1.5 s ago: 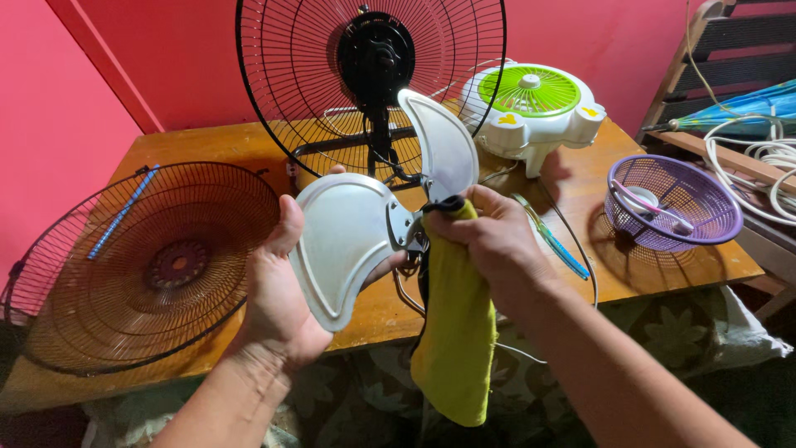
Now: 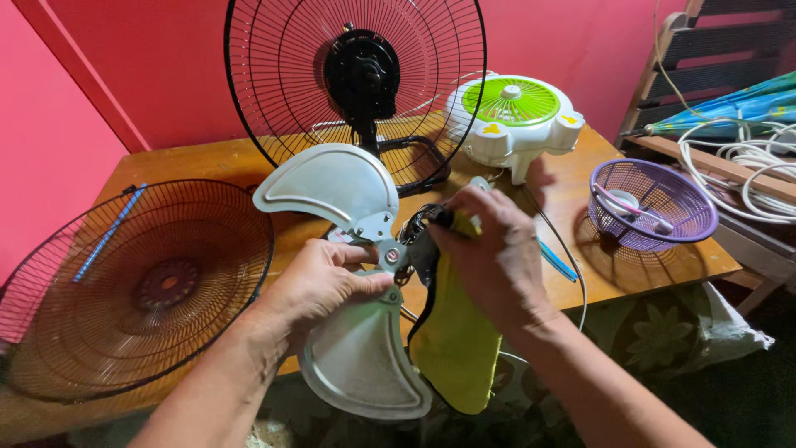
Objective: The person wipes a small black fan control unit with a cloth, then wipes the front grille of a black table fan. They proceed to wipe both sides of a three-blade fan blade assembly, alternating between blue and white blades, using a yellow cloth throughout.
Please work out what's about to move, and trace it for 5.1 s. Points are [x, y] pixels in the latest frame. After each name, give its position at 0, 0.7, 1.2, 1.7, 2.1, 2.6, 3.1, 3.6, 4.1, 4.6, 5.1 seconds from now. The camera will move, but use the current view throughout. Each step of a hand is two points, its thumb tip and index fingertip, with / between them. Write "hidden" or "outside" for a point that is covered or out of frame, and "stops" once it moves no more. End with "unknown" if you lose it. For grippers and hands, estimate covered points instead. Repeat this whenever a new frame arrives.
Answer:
silver three-blade fan propeller: [392, 258] [383, 249] [396, 233] [426, 218] [431, 218] [434, 204] [469, 194] [512, 184] [516, 186] [499, 200] [481, 206]
yellow cloth with black trim: [456, 324] [446, 330] [457, 321] [488, 302] [502, 296] [489, 277] [517, 258] [583, 253] [580, 242] [575, 261] [562, 265]
left hand: [390, 278]/[394, 266] [385, 274]/[396, 259] [403, 256]/[423, 236] [423, 245]/[441, 228] [425, 245]/[432, 220] [430, 234]/[447, 217] [473, 217]/[478, 211] [520, 205]/[520, 198] [520, 209]/[517, 202] [500, 223]/[501, 216] [487, 232]/[487, 220]
right hand: [433, 225]/[452, 204] [402, 235]/[408, 217] [415, 234]/[417, 213] [445, 218]/[453, 203] [448, 209]/[458, 192] [452, 198]/[466, 184] [521, 158]/[532, 152] [545, 158]/[553, 143] [556, 153]/[568, 139] [565, 153]/[580, 142] [560, 156]/[568, 143]

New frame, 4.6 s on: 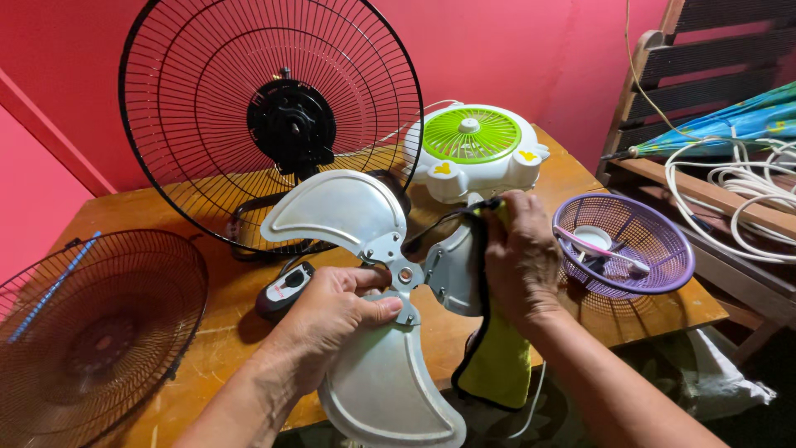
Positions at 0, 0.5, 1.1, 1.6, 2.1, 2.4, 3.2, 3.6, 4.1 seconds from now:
silver three-blade fan propeller: [404, 275] [387, 280] [376, 268] [375, 281] [381, 306] [381, 308] [373, 315] [374, 309] [365, 297]
yellow cloth with black trim: [500, 336] [489, 338] [471, 338] [419, 285] [414, 328] [433, 332] [399, 337] [423, 325] [409, 321]
left hand: [399, 304]/[411, 290] [387, 315]/[398, 293] [376, 296]/[388, 275] [376, 300]/[377, 287] [392, 326]/[400, 306] [396, 349]/[413, 315] [387, 355]/[386, 335] [381, 363]/[393, 325] [354, 327]/[377, 294]
right hand: [488, 212]/[503, 201] [486, 214]/[495, 199] [435, 232]/[441, 217] [367, 184]/[379, 171] [332, 197]/[330, 169] [385, 187]/[396, 179] [295, 191]/[319, 180] [384, 168]/[400, 177] [401, 211]/[402, 219]

